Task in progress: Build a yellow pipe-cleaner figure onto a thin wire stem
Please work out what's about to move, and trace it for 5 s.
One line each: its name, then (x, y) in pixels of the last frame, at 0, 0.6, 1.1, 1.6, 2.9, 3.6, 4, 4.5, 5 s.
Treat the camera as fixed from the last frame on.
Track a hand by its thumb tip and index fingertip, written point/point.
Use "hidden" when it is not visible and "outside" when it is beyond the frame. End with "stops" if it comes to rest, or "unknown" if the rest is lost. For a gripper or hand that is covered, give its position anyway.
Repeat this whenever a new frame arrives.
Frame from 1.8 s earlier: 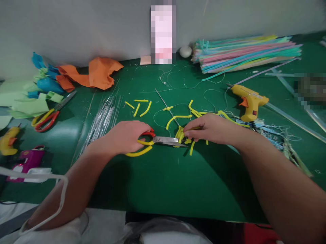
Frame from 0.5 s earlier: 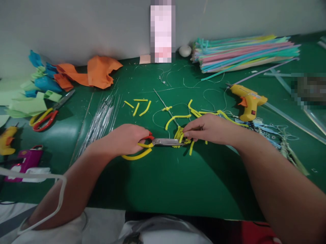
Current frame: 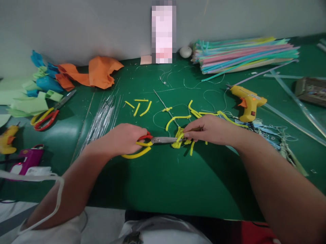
red and yellow handled scissors: (152, 141) (133, 116) (126, 117) stops
yellow pipe-cleaner figure on wire stem: (179, 131) (181, 132) (183, 131) (182, 130) (172, 109) (164, 113) (164, 113) (162, 120) (160, 124)
left hand: (141, 142)/(141, 143) (126, 123)/(125, 118) (180, 151)/(182, 146) (180, 151)/(180, 145) (168, 132)/(166, 133) (170, 128)/(167, 130) (146, 121)/(157, 118) (155, 127)/(158, 111) (159, 127)/(160, 116)
right hand: (185, 135)/(184, 138) (193, 115)/(195, 117) (190, 123)/(190, 125) (199, 132)/(191, 130) (182, 120)/(185, 113) (169, 134)/(170, 133) (169, 134)/(170, 135) (169, 143)/(172, 146) (169, 146)/(175, 148)

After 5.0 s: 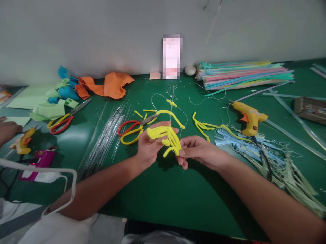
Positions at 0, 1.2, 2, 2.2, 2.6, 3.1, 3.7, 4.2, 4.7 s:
yellow pipe-cleaner figure on wire stem: (168, 134) (166, 135) (162, 133) (161, 135) (160, 137) (162, 139) (167, 144) (169, 144) (172, 137)
left hand: (168, 136)/(169, 126) (169, 138)/(167, 130) (166, 140)/(160, 127) (166, 142)/(163, 129) (162, 138)/(162, 132) (166, 140)/(169, 134) (173, 149)/(178, 139) (176, 150)/(181, 139) (174, 148)/(173, 131)
right hand: (177, 154)/(181, 157) (179, 151)/(179, 151) (183, 139)/(178, 133) (183, 141)/(177, 136) (180, 145)/(174, 140) (176, 149)/(174, 144) (174, 147)/(174, 142) (177, 145)/(173, 147) (179, 142)/(179, 145)

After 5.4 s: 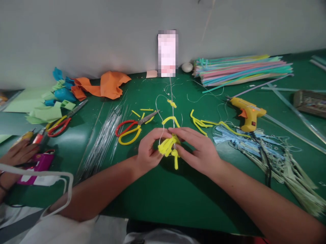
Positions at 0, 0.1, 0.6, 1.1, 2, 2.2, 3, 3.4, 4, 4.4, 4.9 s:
left hand: (170, 149)/(171, 138) (170, 148)/(171, 137) (169, 151)/(165, 131) (168, 150)/(170, 135) (163, 144)/(169, 135) (162, 142)/(169, 135) (160, 138)/(164, 132) (154, 126)/(156, 124) (145, 122)/(147, 119) (130, 132)/(128, 128) (120, 135)/(121, 133)
right hand: (177, 145)/(168, 131) (177, 145)/(169, 133) (179, 142)/(173, 134) (179, 142)/(172, 137) (179, 143)/(172, 137) (179, 143)/(172, 137) (180, 141)/(171, 131) (183, 139)/(174, 135) (175, 146)/(173, 143) (174, 151)/(172, 145) (180, 150)/(175, 144)

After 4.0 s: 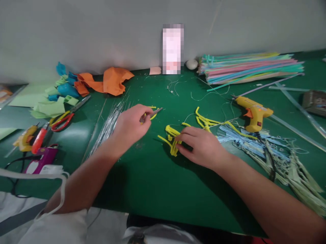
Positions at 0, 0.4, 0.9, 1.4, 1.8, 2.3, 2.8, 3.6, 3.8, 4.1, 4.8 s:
red and yellow handled scissors: (144, 118) (140, 121) (135, 124) (135, 142) (136, 145) (144, 142) (150, 143) (150, 145) (149, 145) (148, 140) (137, 116)
left hand: (148, 119)/(150, 116) (132, 129)/(130, 125) (123, 132)/(123, 130) (123, 145)/(128, 142) (121, 147)/(128, 144) (132, 145)/(139, 142) (140, 143)/(148, 141) (143, 145)/(141, 144) (144, 144)/(141, 144) (142, 140)/(138, 140) (143, 125)/(145, 123)
right hand: (177, 144)/(175, 141) (176, 149)/(174, 143) (182, 148)/(177, 142) (184, 143)/(176, 141) (185, 141)/(176, 140) (187, 138)/(176, 140) (186, 137)/(177, 140) (186, 137)/(176, 140) (186, 138)/(176, 140) (185, 138)/(175, 138) (186, 133)/(178, 130)

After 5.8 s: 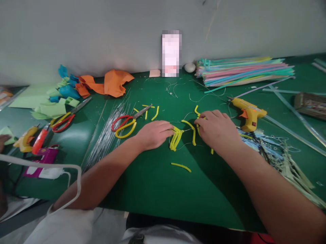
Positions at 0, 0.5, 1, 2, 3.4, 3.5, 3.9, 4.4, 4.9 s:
yellow pipe-cleaner figure on wire stem: (177, 136) (176, 131) (136, 99) (174, 138) (179, 130) (178, 129) (180, 124) (179, 124) (178, 127)
left hand: (169, 136)/(175, 135) (167, 133)/(177, 130) (127, 94)/(131, 95) (175, 127)/(175, 127) (173, 132)/(178, 126) (173, 130)/(177, 123) (180, 130)/(176, 122) (181, 132)/(179, 132) (182, 127)/(178, 131)

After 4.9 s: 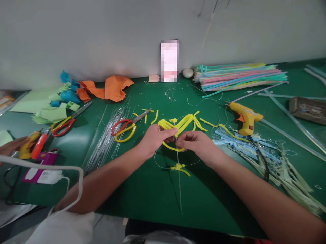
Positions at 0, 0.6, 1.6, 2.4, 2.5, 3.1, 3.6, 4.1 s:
yellow pipe-cleaner figure on wire stem: (177, 131) (177, 135) (174, 144) (171, 146) stops
bundle of pastel pipe cleaners: (238, 78) (238, 78) (238, 78) (238, 78) (243, 74) (244, 76) stops
left hand: (180, 132)/(177, 135) (181, 136)/(178, 137) (174, 128)/(173, 130) (195, 70)/(199, 71) (207, 66)/(210, 64) unknown
right hand: (174, 144)/(178, 145) (190, 122)/(189, 131) (185, 130)/(183, 135) (181, 134)/(180, 135) stops

